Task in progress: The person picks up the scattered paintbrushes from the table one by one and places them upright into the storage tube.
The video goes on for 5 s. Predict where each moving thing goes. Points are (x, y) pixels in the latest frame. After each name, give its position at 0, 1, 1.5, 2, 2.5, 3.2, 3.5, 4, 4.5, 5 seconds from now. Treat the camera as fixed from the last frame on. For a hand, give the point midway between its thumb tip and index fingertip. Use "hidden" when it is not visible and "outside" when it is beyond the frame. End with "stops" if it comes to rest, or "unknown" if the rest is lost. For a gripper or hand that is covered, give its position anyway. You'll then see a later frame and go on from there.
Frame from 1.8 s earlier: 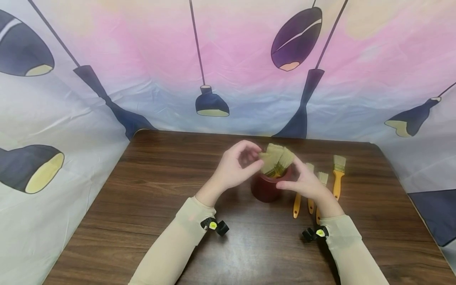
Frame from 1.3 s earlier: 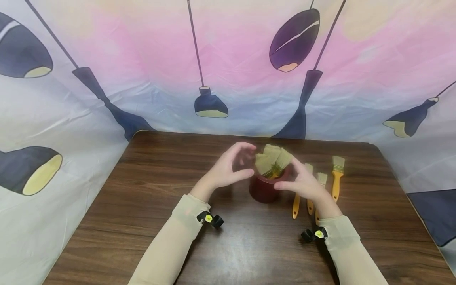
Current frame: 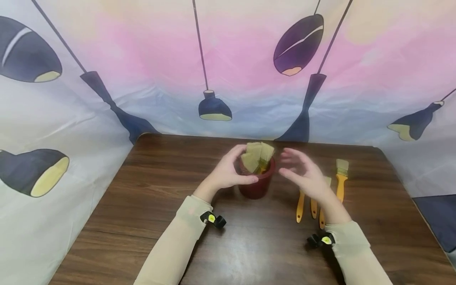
wide yellow-handled paintbrush: (341, 180) (341, 182) (342, 182) (342, 180) (345, 170) (331, 158) (315, 143) (282, 141) (261, 159) (256, 164)
right hand: (279, 161) (339, 175) (338, 179) (339, 179) (340, 169) (321, 160) (303, 148) (272, 145) (256, 163) (257, 163)

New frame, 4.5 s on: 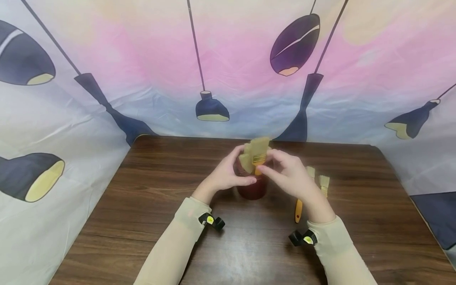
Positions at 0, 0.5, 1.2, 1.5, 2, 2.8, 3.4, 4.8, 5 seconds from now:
yellow-handled paintbrush: (323, 199) (323, 199) (323, 199) (323, 199) (323, 199) (323, 200) (331, 194) (310, 143) (295, 133)
right hand: (253, 164) (254, 164) (273, 155) (286, 154) (307, 168) (320, 191) (323, 189) (301, 143) (286, 132)

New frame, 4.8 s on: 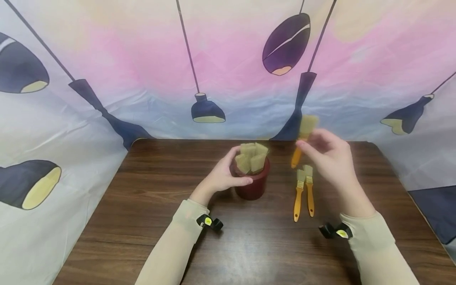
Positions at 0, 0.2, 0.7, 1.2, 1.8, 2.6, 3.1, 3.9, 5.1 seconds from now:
yellow-handled paintbrush: (303, 142) (287, 132) (264, 138) (261, 146) (265, 154) (263, 158) hidden hidden hidden
narrow yellow-handled paintbrush: (310, 190) (310, 190) (310, 190) (310, 190) (310, 190) (310, 190) (310, 190) (309, 190) (321, 182)
right hand: (296, 142) (280, 132) (260, 142) (260, 144) (261, 152) (264, 159) (297, 166) (305, 181) (315, 178)

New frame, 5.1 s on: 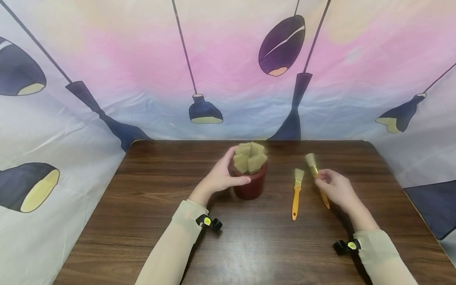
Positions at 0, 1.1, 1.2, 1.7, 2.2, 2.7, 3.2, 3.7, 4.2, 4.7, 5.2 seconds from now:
narrow yellow-handled paintbrush: (318, 180) (308, 166) (304, 161) (293, 126) (273, 125) (256, 146) (255, 148) (254, 150) hidden hidden hidden
right hand: (312, 177) (300, 159) (297, 154) (290, 122) (268, 123) (253, 140) (256, 134) (255, 147) (279, 151) (292, 171) (292, 180)

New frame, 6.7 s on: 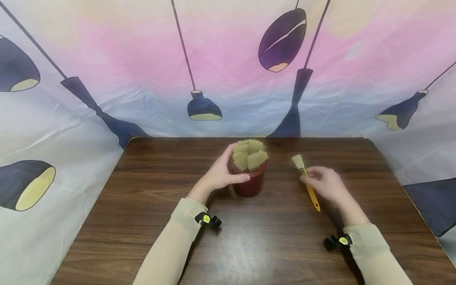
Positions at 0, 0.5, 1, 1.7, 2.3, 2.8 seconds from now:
narrow yellow-handled paintbrush: (306, 183) (306, 161) (287, 137) (264, 147) (263, 152) (262, 156)
right hand: (298, 176) (301, 160) (282, 137) (260, 149) (262, 151) (259, 158)

